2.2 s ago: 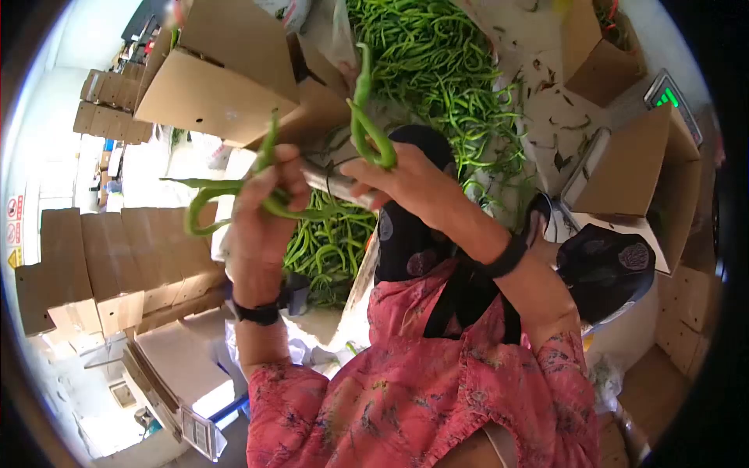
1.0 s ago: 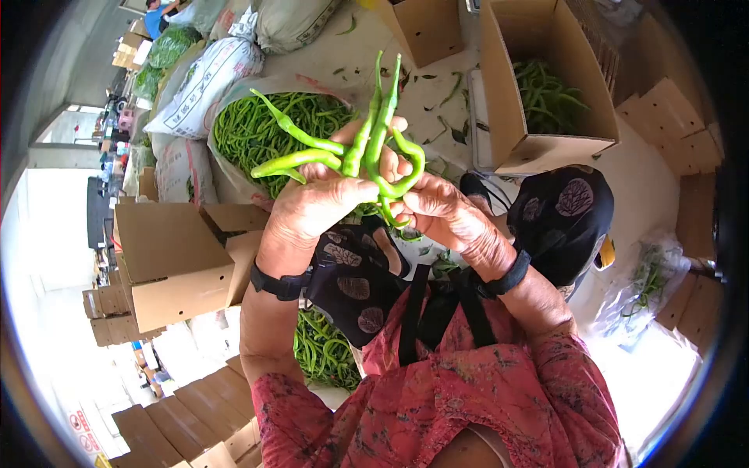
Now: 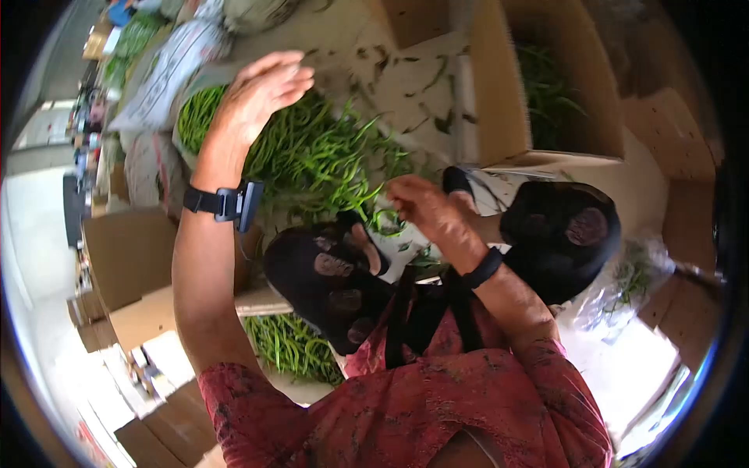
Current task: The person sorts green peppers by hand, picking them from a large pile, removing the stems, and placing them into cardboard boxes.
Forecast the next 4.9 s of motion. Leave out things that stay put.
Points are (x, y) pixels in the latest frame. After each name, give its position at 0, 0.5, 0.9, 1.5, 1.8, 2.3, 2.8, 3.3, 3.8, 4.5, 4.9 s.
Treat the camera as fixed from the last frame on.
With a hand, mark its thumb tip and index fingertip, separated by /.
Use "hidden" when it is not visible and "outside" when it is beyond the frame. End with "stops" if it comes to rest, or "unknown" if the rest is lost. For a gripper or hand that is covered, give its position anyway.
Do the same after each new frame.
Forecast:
bunch of green peppers: hidden hidden hidden (336, 171) (337, 178) (352, 180) (350, 168) (343, 168) (288, 150) (289, 158) (292, 176)
left hand: (291, 72)/(300, 63) (316, 212)/(317, 192) (330, 194)/(332, 182) (335, 185)/(320, 169) (336, 185)/(323, 174) (344, 191)/(335, 178) (342, 169)/(330, 156) (336, 180)/(327, 160) (278, 155)/(278, 135) (253, 161)/(252, 126) (280, 165)/(238, 115)
right hand: (397, 185)/(391, 186) (379, 187)/(379, 189) (374, 188)/(375, 194) (359, 187)/(361, 189) (364, 201)/(359, 192) (359, 166)/(355, 168) (351, 152)/(347, 155) (342, 158)/(339, 159) (291, 121)/(275, 134) (289, 147)/(273, 139) (271, 214)/(261, 170)

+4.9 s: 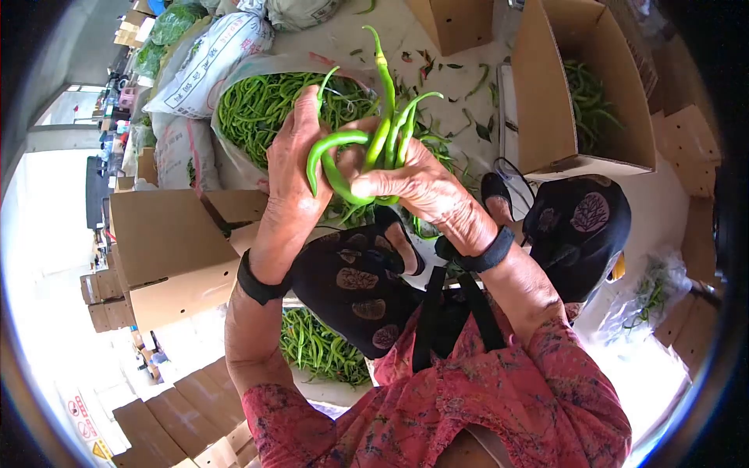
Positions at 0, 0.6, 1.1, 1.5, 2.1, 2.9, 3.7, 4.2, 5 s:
bunch of green peppers: (372, 152) (379, 154) (392, 131) (444, 150) (398, 205) (419, 179) (422, 175) (431, 167) (420, 213)
left hand: (354, 143)/(316, 89) (373, 117)/(355, 84) (337, 114)/(350, 98) (221, 94)/(224, 82) (402, 182)/(397, 167) (371, 216)/(377, 189) (310, 189)/(322, 171) (307, 186)/(321, 174) (293, 211)/(312, 205)
right hand: (360, 183)/(345, 142) (378, 190)/(373, 149) (405, 172)/(379, 121) (409, 204)/(375, 168) (389, 286)/(363, 270) (433, 150)/(417, 128) (456, 144)/(422, 120) (462, 137)/(446, 125) (402, 191)/(364, 196)

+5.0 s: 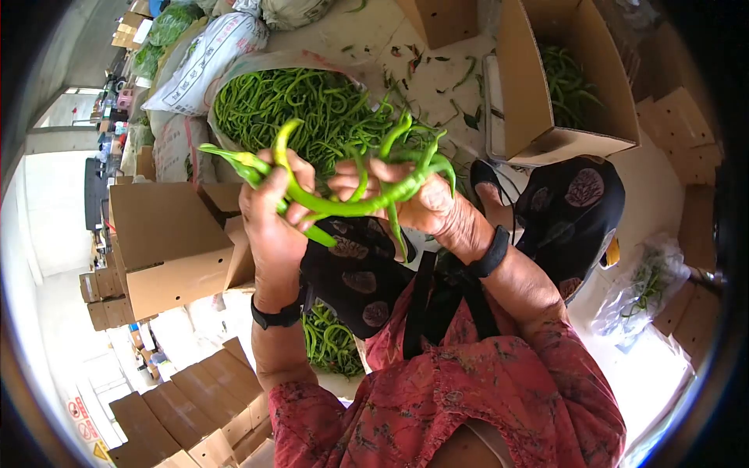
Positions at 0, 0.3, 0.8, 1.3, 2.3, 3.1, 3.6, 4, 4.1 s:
bunch of green peppers: (392, 175) (394, 156) (451, 111) (573, 46) hidden hidden hidden hidden hidden
bunch of green peppers: hidden hidden hidden hidden (392, 128) (338, 99) (258, 111) (318, 130) (323, 130)
left hand: (273, 170)/(291, 166) (261, 214)/(273, 203) (245, 288)/(245, 287) (316, 304)/(314, 301) (382, 135)/(379, 113) (329, 111)/(344, 97) (239, 118)/(281, 86) (301, 126)/(307, 110) (307, 129)/(311, 112)
right hand: (376, 157)/(343, 166) (382, 139)/(358, 131) (453, 91)/(420, 76) (588, 32)/(586, 22) (406, 128)/(413, 132) (354, 99)/(345, 98) (378, 85)/(370, 97) (322, 159)/(322, 156) (322, 160)/(320, 157)

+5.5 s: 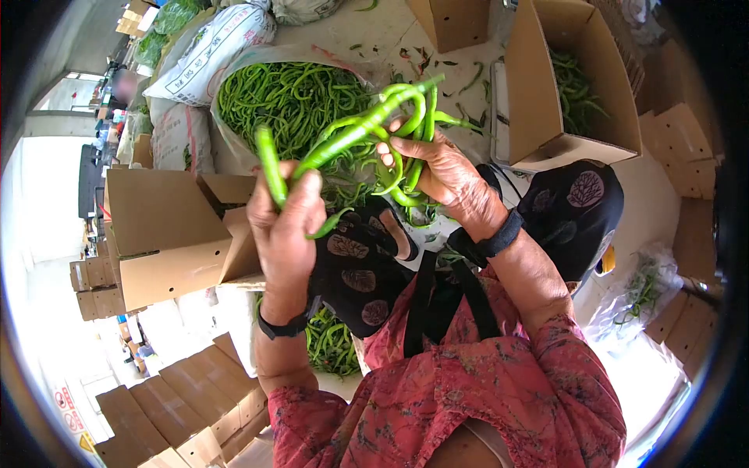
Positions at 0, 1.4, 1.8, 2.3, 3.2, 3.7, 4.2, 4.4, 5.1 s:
bunch of green peppers: (374, 135) (379, 191) (395, 179) (404, 171) (392, 162) (441, 131) (517, 77) (601, 45) hidden
left hand: (310, 178)/(308, 170) (317, 161)/(339, 128) (307, 140)/(300, 112) (256, 124)/(257, 103) (310, 126)/(322, 112) (256, 303)/(254, 281) (272, 248)/(273, 232) (286, 227)/(289, 212) (393, 189)/(394, 187)
right hand: (395, 143)/(391, 126) (373, 202)/(364, 192) (376, 206)/(365, 192) (395, 215)/(372, 188) (400, 129)/(378, 134) (438, 110)/(399, 88) (520, 49)/(492, 37) (591, 23)/(576, 21) (410, 161)/(410, 156)

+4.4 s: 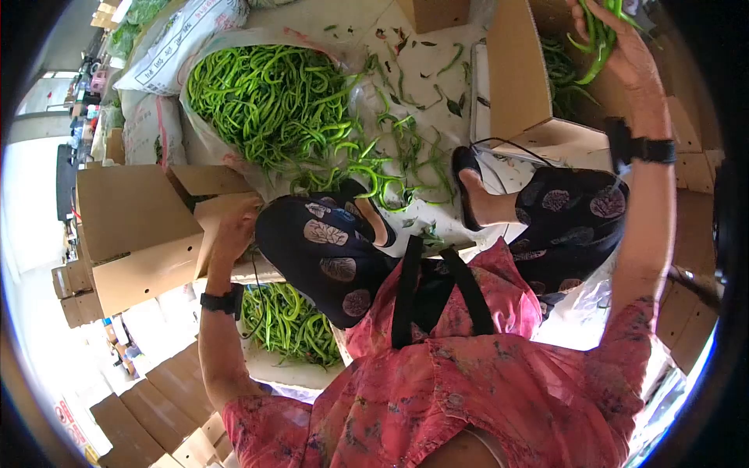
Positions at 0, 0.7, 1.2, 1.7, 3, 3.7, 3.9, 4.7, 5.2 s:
bunch of green peppers: hidden hidden hidden (313, 136) (272, 118) (254, 112) (235, 107) (248, 98) (228, 132)
pair of green peppers: hidden hidden hidden hidden hidden hidden hidden (290, 22) (396, 55)
left hand: (256, 219)/(259, 202) (369, 173)/(369, 171) (334, 168)/(326, 163) (313, 143)/(314, 136) (280, 124)/(268, 107) (263, 113)/(251, 100) (240, 103)/(238, 93) (254, 108)/(264, 71) (220, 112)/(232, 102)
right hand: (590, 7)/(572, 3) (386, 144)/(386, 138) (370, 138)/(368, 133) (371, 121)/(369, 120) (340, 106)/(344, 104) (351, 113)/(353, 107) (344, 116)/(344, 113) (283, 63)/(274, 70) (387, 49)/(378, 52)

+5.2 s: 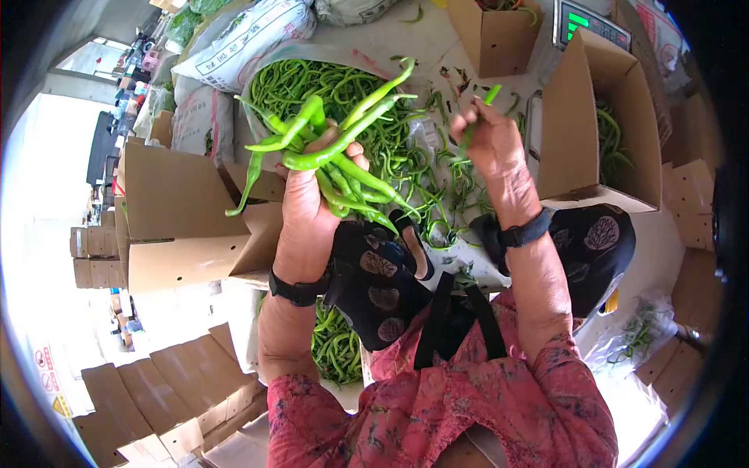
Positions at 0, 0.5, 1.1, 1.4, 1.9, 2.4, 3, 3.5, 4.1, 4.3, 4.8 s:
bunch of green peppers: (328, 152) (342, 160) (325, 174) (335, 189) (416, 182) (440, 177) (444, 180) (462, 182) (485, 189) (483, 170) (680, 105)
pair of green peppers: (480, 111) (438, 192) (185, 349) hidden hidden hidden hidden hidden hidden hidden hidden
left hand: (324, 132)/(335, 124) (338, 147)/(338, 139) (316, 169)/(318, 164) (321, 182)/(330, 169) (425, 193)/(409, 146) (441, 192)/(440, 146) (418, 164)/(425, 152) (441, 170)/(433, 153) (453, 179)/(454, 159) (446, 174)/(441, 134) (286, 254)/(288, 243)
right hand: (473, 104)/(465, 105) (442, 220)/(436, 216) (255, 362)/(227, 315) (394, 239)/(388, 212) (435, 132)/(413, 137) (474, 131)/(446, 141) (480, 142)/(451, 147) (480, 175)/(456, 164) (492, 150)/(481, 152) (494, 132)/(487, 133) unknown

